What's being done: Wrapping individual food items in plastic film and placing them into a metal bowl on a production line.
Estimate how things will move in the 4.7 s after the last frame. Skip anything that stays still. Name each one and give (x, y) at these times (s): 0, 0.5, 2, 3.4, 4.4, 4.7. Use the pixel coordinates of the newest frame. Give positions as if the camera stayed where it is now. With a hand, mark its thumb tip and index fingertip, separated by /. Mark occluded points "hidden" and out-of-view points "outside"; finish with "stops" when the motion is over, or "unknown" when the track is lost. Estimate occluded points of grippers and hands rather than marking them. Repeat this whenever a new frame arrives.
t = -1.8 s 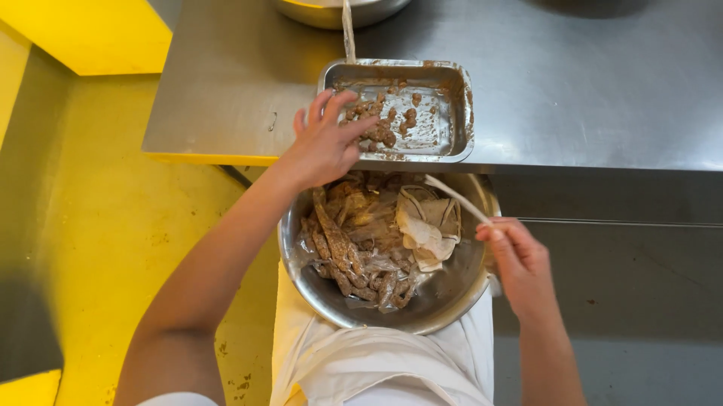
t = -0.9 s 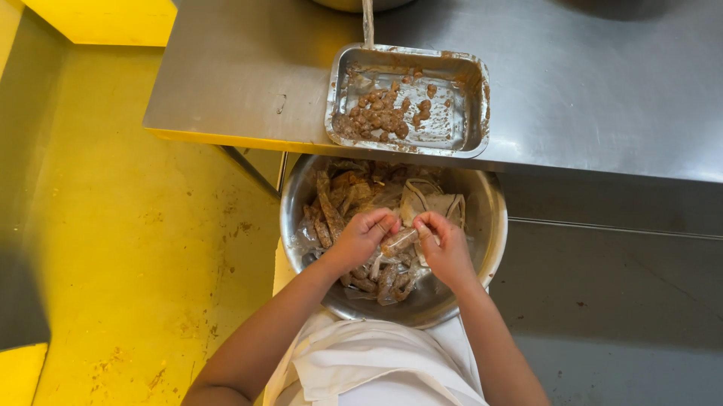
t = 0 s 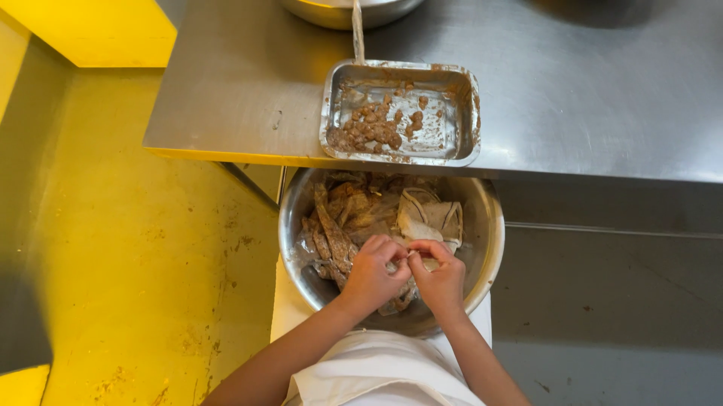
film-wrapped brown food roll: (407, 259) (417, 268) (439, 255) hidden hidden hidden
film-wrapped brown food roll: hidden hidden hidden (406, 275) (513, 261) (468, 256)
left hand: (402, 257)/(401, 255) (413, 267)/(416, 263) (435, 257)/(435, 240) (384, 180)/(391, 204) (412, 183)/(413, 182) (381, 227)/(386, 183)
right hand: (410, 254)/(410, 245) (416, 266)/(417, 257) (439, 261)/(442, 261) (412, 265)/(397, 265) (514, 266)/(503, 276) (465, 260)/(460, 263)

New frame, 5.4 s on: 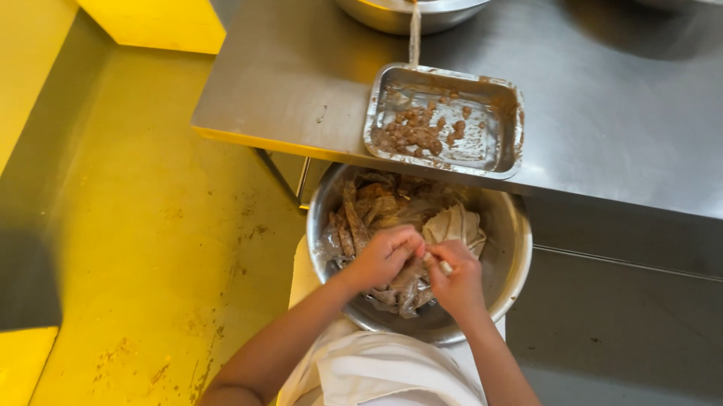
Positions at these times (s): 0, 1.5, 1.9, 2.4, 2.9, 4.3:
beige cloth: (454, 229) (454, 229) (454, 229) (454, 229) (454, 229) (481, 239)
film-wrapped brown food roll: (429, 258) (442, 267) (441, 268) (439, 269) (455, 272) (471, 258)
left hand: (421, 239)/(419, 253) (359, 141)/(368, 135) (428, 252)/(446, 247) (431, 271)/(431, 269) (451, 270)/(450, 269) (477, 233)/(472, 239)
right hand: (424, 254)/(421, 254) (456, 263)/(452, 262) (449, 265)/(447, 264) (441, 273)/(451, 265) (448, 275)/(444, 269) (472, 263)/(466, 263)

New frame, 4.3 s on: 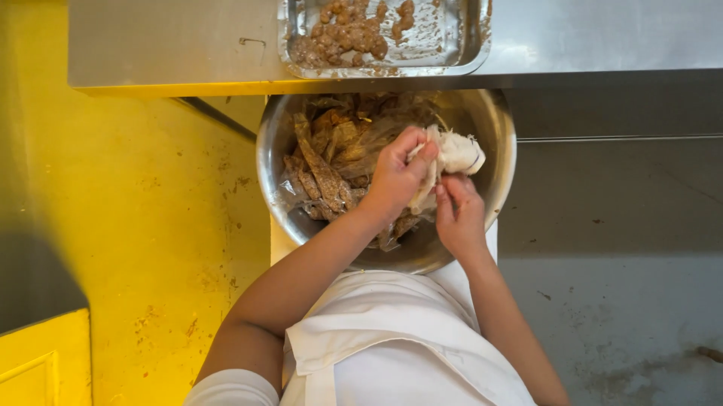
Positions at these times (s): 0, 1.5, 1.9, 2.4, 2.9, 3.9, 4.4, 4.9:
beige cloth: (446, 158) (425, 146) stops
film-wrapped brown food roll: (441, 180) hidden hidden outside stops
film-wrapped brown food roll: hidden (392, 224) (411, 222) (418, 199) (500, 191) (381, 196) (399, 164) (399, 167)
left hand: (442, 151)/(437, 159) (401, 154)/(403, 172) (358, 129)/(369, 134) (410, 208)/(404, 200) (364, 97)/(379, 38) (276, 66)/(261, 46) (285, 92)/(282, 92) (383, 155)/(383, 148)
right hand: (445, 184)/(438, 185) (410, 195)/(400, 200) (409, 203)/(401, 213) (415, 206)/(417, 213) (505, 186)/(492, 190) (401, 189)/(398, 186) (424, 155)/(423, 153) (417, 163)/(417, 157)

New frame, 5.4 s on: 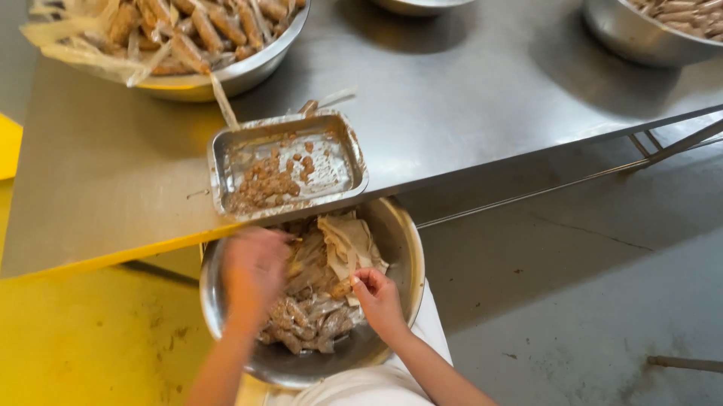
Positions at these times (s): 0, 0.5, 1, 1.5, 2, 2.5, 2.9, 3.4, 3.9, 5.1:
beige cloth: (351, 246) (351, 246) (351, 246) (355, 250) (370, 257) (343, 260) stops
film-wrapped brown food roll: (342, 288) (344, 306) (354, 302) (387, 286) (378, 275) (315, 255) hidden hidden hidden hidden
film-wrapped brown food roll: hidden hidden hidden hidden hidden hidden hidden (329, 287) (331, 312) (375, 263)
left hand: (273, 250)/(276, 239) (340, 308)/(338, 306) (351, 302)/(352, 300) (350, 260)/(352, 257) (354, 229)/(364, 246) (323, 263)/(327, 246) (304, 275)/(313, 248) (324, 253)/(330, 247) (276, 240)/(288, 242) (257, 257)/(259, 223)
right hand: (354, 280)/(351, 284) (348, 301)/(348, 293) (358, 303)/(356, 298) (389, 267)/(381, 271) (380, 277)/(376, 279) (350, 297)/(344, 289) (353, 309)/(352, 317) (330, 264)/(322, 267) (331, 291)/(325, 300) (373, 264)/(369, 271)

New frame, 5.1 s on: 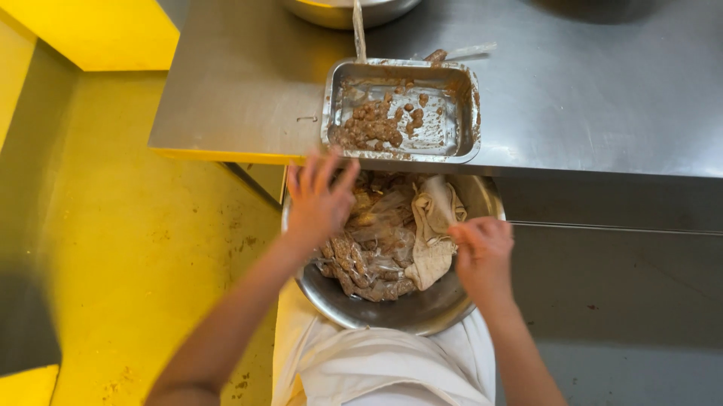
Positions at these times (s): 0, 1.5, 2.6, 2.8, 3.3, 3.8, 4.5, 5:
beige cloth: (435, 229) (435, 229) (450, 222) (463, 225) (430, 225) stops
film-wrapped brown food roll: (459, 233) (403, 238) (457, 250) (475, 240) hidden hidden hidden hidden
film-wrapped brown food roll: hidden hidden hidden hidden hidden (356, 217) (370, 260) (381, 246)
left hand: (349, 188)/(361, 156) (398, 237)/(402, 231) (457, 234)/(452, 233) (468, 220)/(468, 210) (372, 101)/(369, 72) (350, 225)/(347, 224) (333, 169)/(344, 188) (375, 242)/(380, 227)
right hand: (456, 233)/(449, 239) (407, 237)/(414, 228) (455, 250)/(448, 253) (481, 243)/(473, 244) (350, 232)/(351, 223) (358, 212)/(356, 213) (374, 236)/(366, 244) (380, 241)/(371, 241)

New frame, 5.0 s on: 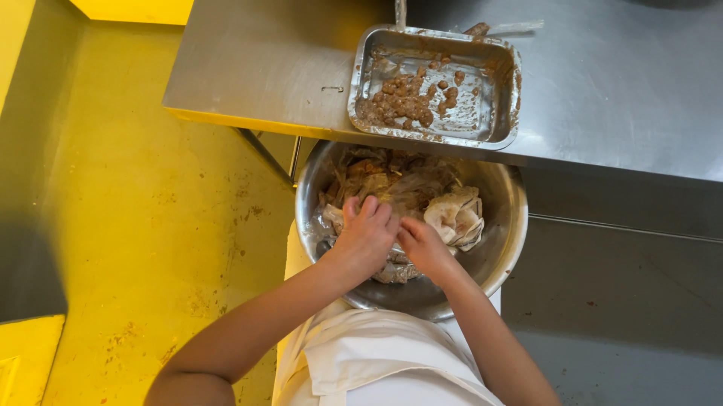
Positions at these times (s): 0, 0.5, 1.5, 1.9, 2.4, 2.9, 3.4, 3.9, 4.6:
beige cloth: (454, 218) (454, 218) (454, 218) (454, 218) (454, 218) (454, 218) (473, 229) (462, 191) (446, 207)
film-wrapped brown food roll: (399, 231) (515, 254) (417, 227) (420, 230) (419, 236) (455, 259) (481, 241) (486, 219) hidden
left hand: (394, 227)/(400, 212) (403, 122)/(412, 104) (417, 205)/(414, 219) (413, 230)/(416, 225) (412, 237)/(414, 230) (459, 222)/(458, 219) (481, 233)/(474, 228) (491, 226)/(493, 179) (394, 263)/(399, 252)
right hand: (397, 225)/(388, 225) (520, 231)/(505, 242) (416, 222)/(416, 218) (421, 228)/(415, 227) (418, 231)/(426, 223) (464, 240)/(456, 235) (477, 243)/(471, 243) (509, 224)/(506, 218) (437, 227)/(417, 213)

